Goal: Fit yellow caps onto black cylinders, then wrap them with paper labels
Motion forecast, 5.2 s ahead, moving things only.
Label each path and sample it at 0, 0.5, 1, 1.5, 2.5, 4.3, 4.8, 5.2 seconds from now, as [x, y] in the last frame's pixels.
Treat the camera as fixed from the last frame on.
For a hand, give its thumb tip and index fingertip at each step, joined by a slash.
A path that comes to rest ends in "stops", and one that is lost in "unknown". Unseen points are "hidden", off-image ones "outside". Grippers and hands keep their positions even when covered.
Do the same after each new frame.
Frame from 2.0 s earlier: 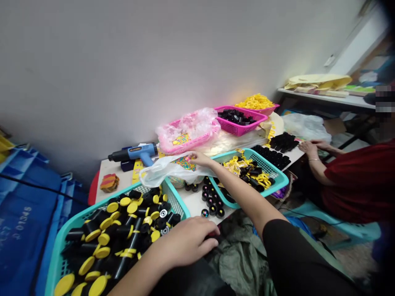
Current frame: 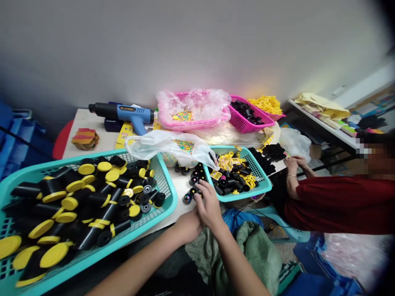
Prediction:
small pink scoop: hidden hidden hidden hidden hidden hidden [195, 155] [189, 172]
bunch of small black caps: [194, 183] [187, 179] [187, 181] stops
left hand: [203, 224]/[209, 216] [207, 217]/[215, 201] [202, 220]/[205, 214] [199, 222]/[204, 214] [198, 221]/[202, 211] [182, 235]/[185, 237] [179, 235]/[185, 237] [178, 236]/[186, 238]
right hand: [200, 193]/[197, 184] [186, 170]/[195, 161] [188, 174]/[194, 162] [187, 182]/[189, 171] [187, 181]/[190, 168] [178, 141]/[178, 140] [194, 156]/[192, 153] [192, 175]/[190, 175]

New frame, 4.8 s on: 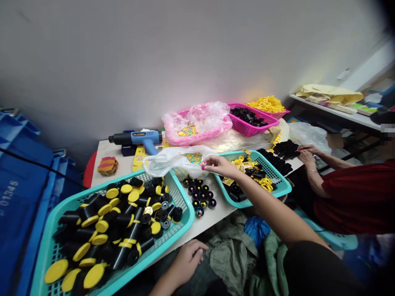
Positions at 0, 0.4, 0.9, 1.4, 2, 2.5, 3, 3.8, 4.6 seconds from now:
small pink scoop: [204, 167] [201, 184] [207, 167] [206, 165] [204, 163] [199, 192] [204, 174] [199, 182] [191, 155]
right hand: [203, 168]/[201, 165] [205, 186]/[203, 186] [205, 170]/[203, 166] unknown

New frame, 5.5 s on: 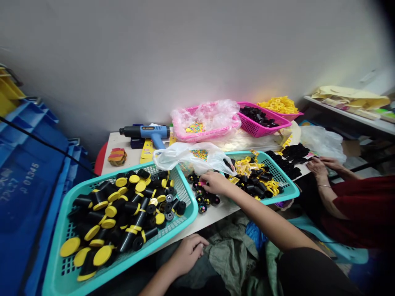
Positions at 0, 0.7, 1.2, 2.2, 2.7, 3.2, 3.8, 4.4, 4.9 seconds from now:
small pink scoop: [202, 183] [209, 180] [211, 182] [214, 181] [213, 158] [212, 159] [210, 160] [212, 190] [216, 171]
left hand: [201, 245]/[208, 248] [201, 246]/[209, 248] [202, 245]/[209, 248] [202, 245]/[209, 248] [202, 246]/[209, 248] [203, 244]/[208, 247] [202, 244]/[209, 246] [211, 238]/[219, 239] [207, 242]/[215, 247]
right hand: [203, 186]/[201, 184] [210, 182]/[209, 181] [213, 182]/[213, 184] [214, 183]/[213, 185] [211, 162]/[209, 158] [191, 150]/[189, 148] [210, 164]/[209, 162] [216, 191]/[214, 190] [216, 173]/[214, 169]

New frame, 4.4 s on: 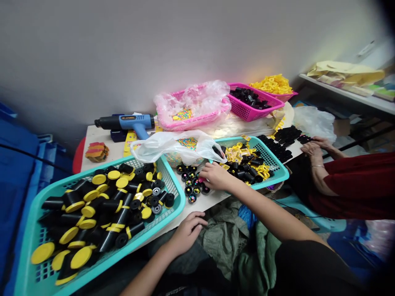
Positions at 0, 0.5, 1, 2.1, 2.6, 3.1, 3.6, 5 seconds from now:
small pink scoop: [201, 179] [203, 160] hidden [196, 185] [192, 188] [200, 139] hidden hidden
left hand: [200, 226]/[208, 227] [196, 231]/[204, 234] [196, 233]/[204, 233] stops
right hand: [204, 181]/[203, 180] [203, 162]/[201, 159] [184, 143]/[184, 140] [197, 188]/[195, 186] [192, 189]/[194, 188] [198, 142]/[197, 141] [183, 144]/[183, 142] [200, 168]/[197, 170]

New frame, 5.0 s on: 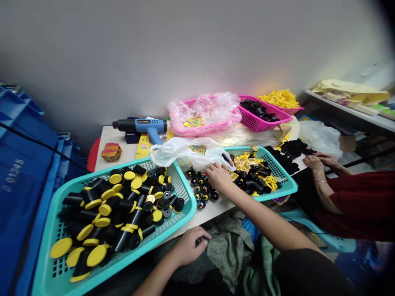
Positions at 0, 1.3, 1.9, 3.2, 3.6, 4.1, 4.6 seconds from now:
small pink scoop: hidden hidden [220, 166] [219, 198] [229, 151] [214, 147] [202, 144]
left hand: [204, 243]/[212, 241] [195, 152]/[195, 149] [216, 251]/[226, 242] [206, 275]/[215, 266] [210, 224]/[214, 225] stops

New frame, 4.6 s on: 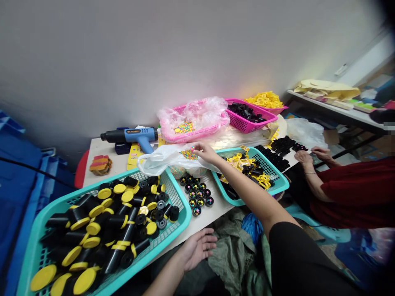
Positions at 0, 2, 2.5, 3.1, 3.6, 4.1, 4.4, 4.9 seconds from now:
small pink scoop: [193, 150] [197, 153] [183, 153] [211, 182] [211, 195] [216, 185] [198, 152] hidden
right hand: [193, 152]/[192, 151] [196, 154]/[197, 152] [184, 153]/[184, 153] [209, 185]/[208, 182] [212, 196]/[212, 198] [216, 188]/[216, 182] [199, 154]/[199, 149] [183, 187]/[187, 185]

